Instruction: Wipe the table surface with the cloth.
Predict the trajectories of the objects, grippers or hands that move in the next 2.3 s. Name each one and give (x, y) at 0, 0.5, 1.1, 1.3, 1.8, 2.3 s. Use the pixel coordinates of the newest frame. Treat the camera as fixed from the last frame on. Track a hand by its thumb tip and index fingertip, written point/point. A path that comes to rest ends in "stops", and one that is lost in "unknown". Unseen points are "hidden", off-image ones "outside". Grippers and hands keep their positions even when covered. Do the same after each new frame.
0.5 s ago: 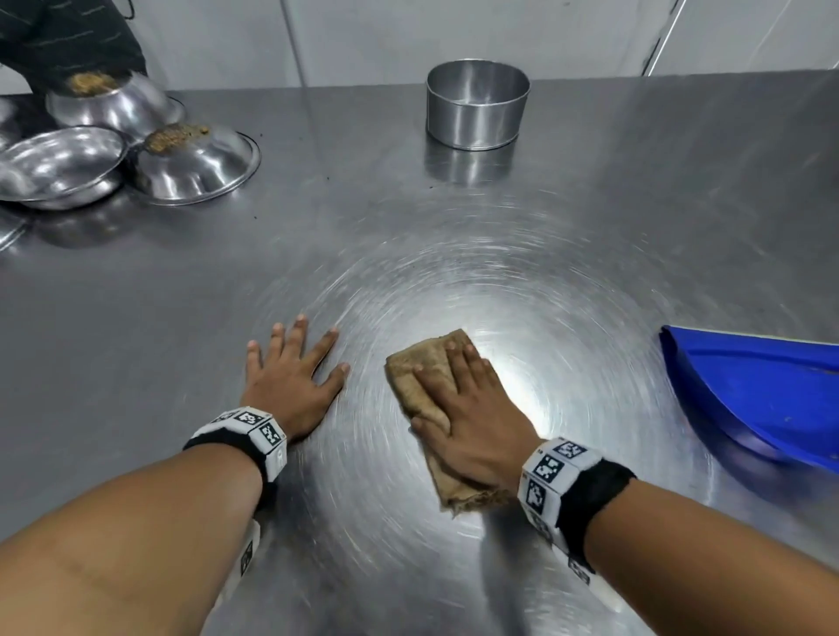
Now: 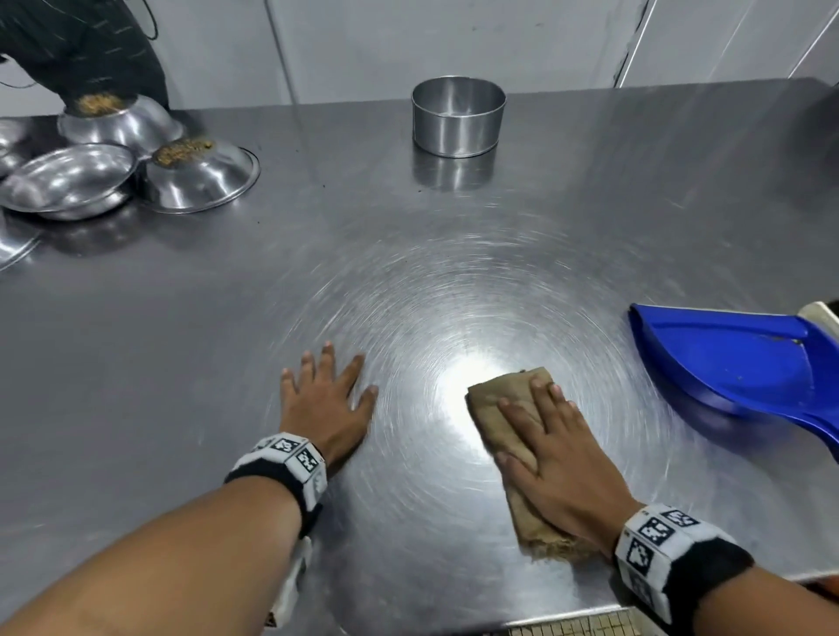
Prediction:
folded brown cloth: (527, 459) (547, 430) (585, 558) (629, 542) (644, 499) (649, 500)
left hand: (371, 381)/(357, 346) (416, 429)/(402, 388) (430, 452)/(413, 409) (450, 473)/(432, 426) (513, 500)/(493, 446) (652, 525)/(631, 448)
right hand: (501, 453)/(501, 395) (515, 414)/(530, 366) (568, 570)/(560, 491) (606, 544)/(603, 470) (617, 493)/(621, 428) (666, 505)/(653, 444)

